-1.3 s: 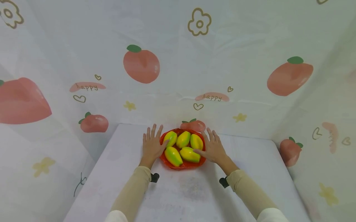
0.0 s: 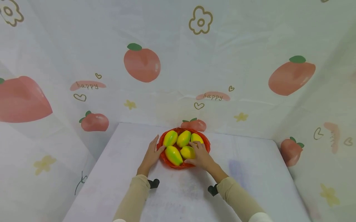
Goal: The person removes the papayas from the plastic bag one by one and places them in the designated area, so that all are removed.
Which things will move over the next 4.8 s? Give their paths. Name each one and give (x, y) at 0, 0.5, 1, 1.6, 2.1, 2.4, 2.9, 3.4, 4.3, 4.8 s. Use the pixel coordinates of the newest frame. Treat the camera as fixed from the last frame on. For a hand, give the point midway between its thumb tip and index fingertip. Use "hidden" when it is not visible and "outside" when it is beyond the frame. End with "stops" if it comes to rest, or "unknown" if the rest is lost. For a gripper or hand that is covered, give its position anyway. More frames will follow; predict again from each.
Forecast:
yellow-green papaya: (190, 153) (190, 153) (190, 153) (190, 152) (188, 150) (191, 147) (198, 145) (207, 144) (222, 140) (227, 142)
right hand: (185, 153) (184, 154) (186, 155) (186, 154) (186, 152) (189, 147) (197, 145) (207, 143) (223, 139) (229, 142)

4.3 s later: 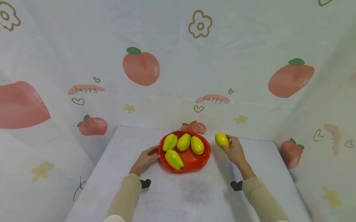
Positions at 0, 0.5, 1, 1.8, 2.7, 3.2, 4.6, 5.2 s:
yellow-green papaya: (222, 142) (228, 145) (230, 147) stops
right hand: (223, 141) (229, 144) (232, 146) (233, 146) (226, 141) (218, 139) (197, 144) (192, 144)

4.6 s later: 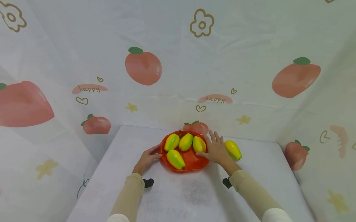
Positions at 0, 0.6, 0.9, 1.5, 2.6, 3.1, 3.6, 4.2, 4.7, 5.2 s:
yellow-green papaya: (199, 145) (199, 145) (199, 145) (198, 145) (195, 149) (194, 150) (194, 149) (197, 146) (204, 143) (214, 143)
right hand: (199, 144) (194, 144) (192, 146) (191, 148) (191, 152) (189, 152) (189, 150) (193, 146) (199, 143) (210, 142)

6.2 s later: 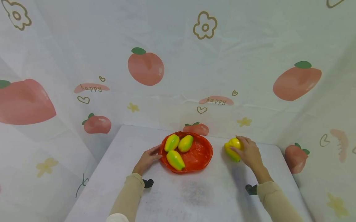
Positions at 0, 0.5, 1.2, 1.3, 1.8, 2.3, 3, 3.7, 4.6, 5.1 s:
yellow-green papaya: (236, 145) (245, 146) (248, 149) (248, 150) (246, 152) (246, 153) stops
right hand: (234, 143) (243, 144) (247, 147) (247, 148) (247, 149) (246, 150) (246, 148) (243, 141) (225, 137) (217, 136)

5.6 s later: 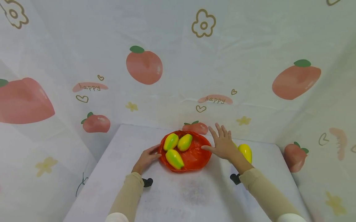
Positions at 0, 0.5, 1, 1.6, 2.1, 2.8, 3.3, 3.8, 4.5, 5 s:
yellow-green papaya: (175, 159) (175, 159) (175, 159) (175, 159) (175, 159) (174, 159) (174, 159) (174, 159) (174, 157) (181, 155)

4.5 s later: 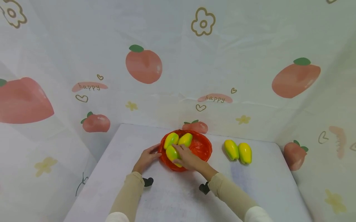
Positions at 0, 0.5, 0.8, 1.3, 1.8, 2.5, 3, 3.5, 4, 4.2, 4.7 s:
yellow-green papaya: (174, 156) (181, 154) (187, 154) (195, 154) (205, 154) (217, 157) (222, 159) stops
right hand: (170, 155) (178, 153) (183, 152) (191, 151) (202, 152) (214, 154) (220, 156) (222, 159) stops

